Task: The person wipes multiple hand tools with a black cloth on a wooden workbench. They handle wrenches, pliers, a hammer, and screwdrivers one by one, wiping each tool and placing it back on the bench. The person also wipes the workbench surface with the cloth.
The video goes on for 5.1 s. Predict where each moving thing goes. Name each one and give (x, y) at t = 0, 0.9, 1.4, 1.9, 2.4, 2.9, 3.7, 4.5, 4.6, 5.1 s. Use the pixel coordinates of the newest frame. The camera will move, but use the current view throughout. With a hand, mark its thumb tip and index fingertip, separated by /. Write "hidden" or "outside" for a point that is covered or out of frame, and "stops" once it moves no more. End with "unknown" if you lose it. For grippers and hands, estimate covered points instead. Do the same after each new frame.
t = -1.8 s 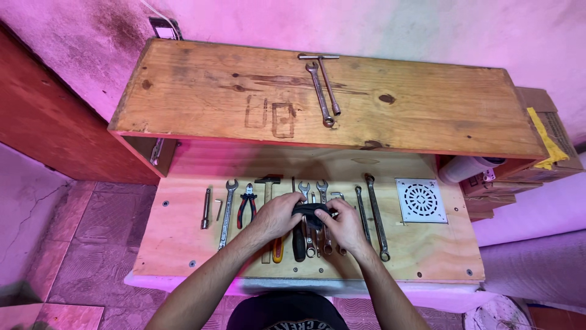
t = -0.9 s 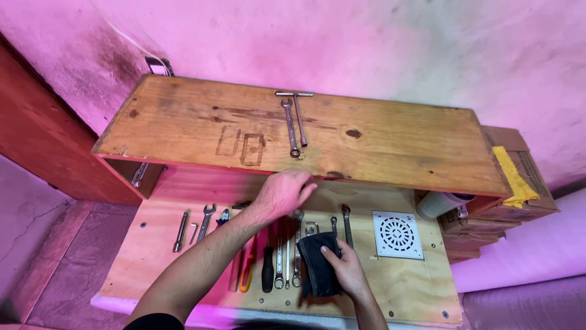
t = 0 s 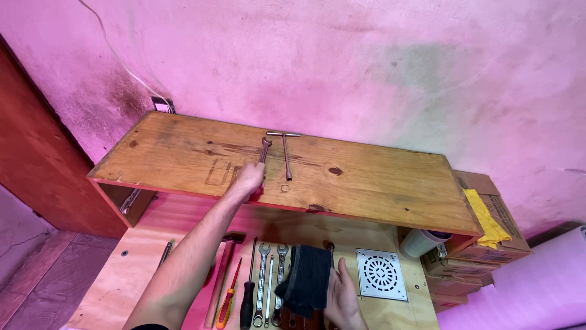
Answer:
black cloth: (307, 280) (280, 257) (270, 271) (288, 277) (279, 286) (259, 300) (267, 286) (257, 263) (250, 265) (221, 287)
steel combination wrench: (262, 161) (282, 233) (290, 250) (256, 300) (249, 313) (230, 293) (231, 291) (247, 281) (250, 277) (217, 268)
left hand: (260, 167)/(264, 175) (273, 269)/(272, 280) (270, 296)/(269, 297) (248, 316)/(242, 319) outside (218, 280)/(206, 287) (220, 299)/(198, 302) (240, 297)/(240, 311) (226, 276)/(233, 282) (214, 265)/(212, 274)
right hand: (343, 259)/(311, 254) (321, 248)/(288, 251) (278, 264)/(275, 256) (307, 259)/(286, 266) (285, 268)/(281, 285) (267, 281)/(266, 303) (268, 267)/(278, 284) (267, 250)/(257, 257) (255, 251)/(249, 262) (216, 279)/(223, 280)

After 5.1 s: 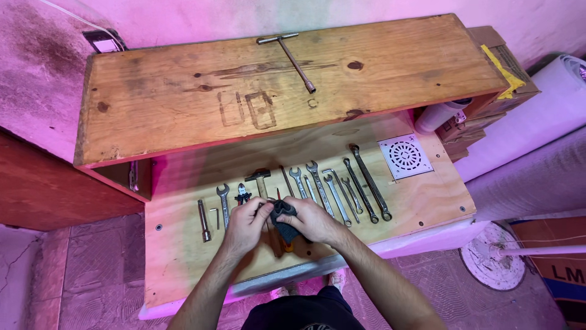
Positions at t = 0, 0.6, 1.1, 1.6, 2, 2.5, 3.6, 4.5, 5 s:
black cloth: (285, 220) (307, 228) (314, 216) (322, 244) (373, 224) (401, 205) (412, 224) (382, 204) (375, 198)
steel combination wrench: (277, 205) (263, 207) (278, 208) (300, 204) (356, 191) (386, 188) stops
left hand: (272, 204)/(272, 213) (221, 189)/(231, 197) (239, 205)/(248, 208) (299, 198)/(290, 201) (368, 198)/(359, 179) (395, 186)/(386, 168) (393, 195)/(377, 169) (345, 103)/(334, 106) (296, 84)/(291, 81)
right hand: (277, 216)/(283, 214) (301, 228)/(302, 219) (313, 211)/(317, 203) (318, 238)/(323, 237) (371, 214)/(371, 221) (400, 194)/(397, 203) (414, 216)/(409, 217) (384, 196)/(376, 192) (375, 192)/(370, 185)

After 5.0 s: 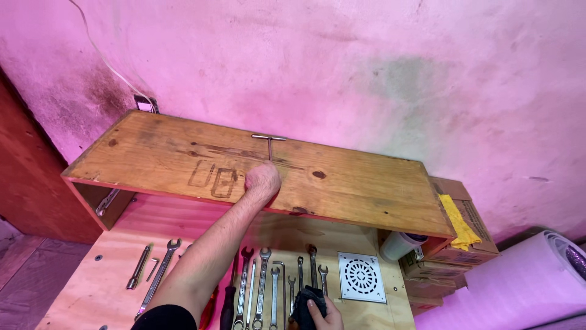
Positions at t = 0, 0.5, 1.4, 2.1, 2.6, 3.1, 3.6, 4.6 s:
black cloth: (308, 307) (312, 270) (275, 269) (241, 271) (240, 281) (234, 279) (224, 271) (229, 304)
T-handle socket wrench: (270, 158) (275, 167) (249, 282) (211, 282) (210, 280) (209, 272) (225, 281) (214, 284)
left hand: (269, 174)/(267, 171) (268, 195)/(273, 190) (227, 290)/(219, 294) (192, 289)/(181, 297) (189, 290)/(177, 295) (189, 284)/(180, 292) (215, 302)/(210, 319) (196, 272)/(195, 278)
right hand: (309, 300)/(309, 291) (338, 268)/(315, 253) (294, 250)/(280, 256) (236, 260)/(243, 263) (242, 265)/(244, 279) (238, 259)/(229, 268) (240, 276)/(234, 254) (227, 301)/(240, 303)

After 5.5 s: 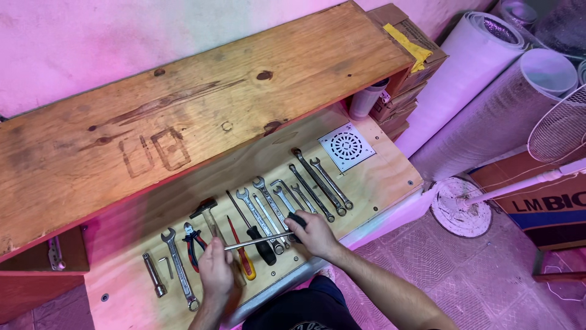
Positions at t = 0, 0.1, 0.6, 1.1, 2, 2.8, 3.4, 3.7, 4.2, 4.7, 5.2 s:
black cloth: (297, 223) (301, 228) (322, 245) (354, 228) (357, 193) (342, 195) (314, 213) (291, 227) (277, 251) (247, 266) (207, 259)
T-handle socket wrench: (259, 240) (273, 243) (290, 229) (328, 196) (339, 175) (336, 168) stops
left hand: (216, 243)/(229, 256) (248, 249)/(244, 264) (272, 197)/(259, 219) (303, 178)/(300, 169) (322, 209)/(327, 211) (346, 211)/(341, 205) (305, 218)/(301, 213) (275, 227)/(263, 219) (269, 243)/(259, 232) (240, 272)/(233, 262) (207, 282)/(191, 266)
right hand: (286, 221)/(294, 228) (293, 217)/(297, 229) (316, 255)/(332, 244) (346, 228)/(357, 235) (353, 194)/(360, 198) (341, 193)/(334, 184) (334, 175)/(309, 187) (310, 227)/(301, 211) (284, 240)/(274, 239) (251, 263)/(244, 256) (203, 251)/(191, 230)

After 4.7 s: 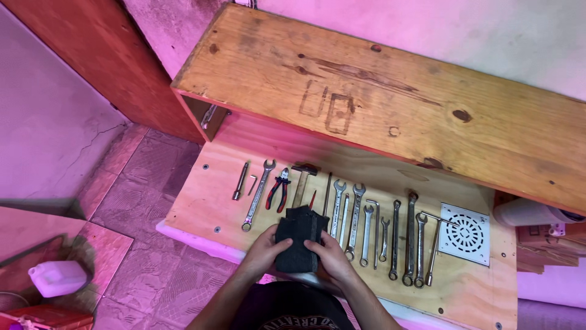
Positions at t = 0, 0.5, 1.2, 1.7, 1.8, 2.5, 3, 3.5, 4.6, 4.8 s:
black cloth: (299, 240) (284, 209) (305, 97) (214, 69) (207, 65) (210, 71) (270, 95) (375, 122) outside outside
left hand: (291, 240)/(292, 227) (269, 224)/(268, 202) (231, 121)/(221, 95) (232, 129)/(213, 101) (233, 127)/(211, 102) (232, 126)/(208, 103) (239, 108)/(229, 93) (357, 122)/(355, 107) (407, 135)/(400, 115) (407, 135)/(400, 115)
right hand: (305, 241)/(303, 231) (290, 203)/(295, 180) (278, 117)/(300, 90) (194, 95)/(201, 67) (189, 92)/(193, 66) (194, 107)/(199, 68) (251, 138)/(258, 88) (340, 163)/(362, 117) (552, 199)/outside outside

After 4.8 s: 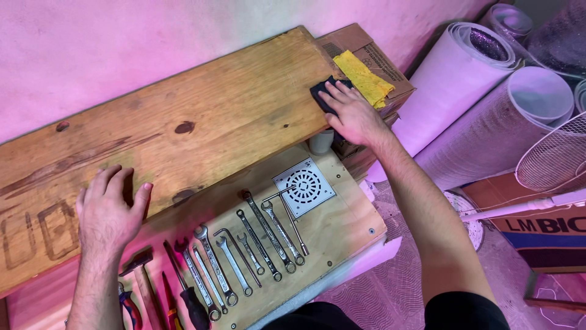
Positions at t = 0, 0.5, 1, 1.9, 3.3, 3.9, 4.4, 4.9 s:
black cloth: (330, 95) (324, 86) (335, 96) (322, 89) (185, 160) (80, 214) outside outside
left hand: (147, 186)/(131, 172) (145, 187)/(128, 173) (146, 187)/(130, 173) (143, 189)/(129, 174) outside outside outside outside
right hand: (327, 115)/(319, 91) (317, 99)/(312, 77) (337, 107)/(323, 88) (307, 104)/(309, 79) (178, 208)/(172, 156) (85, 268)/(70, 212) outside outside

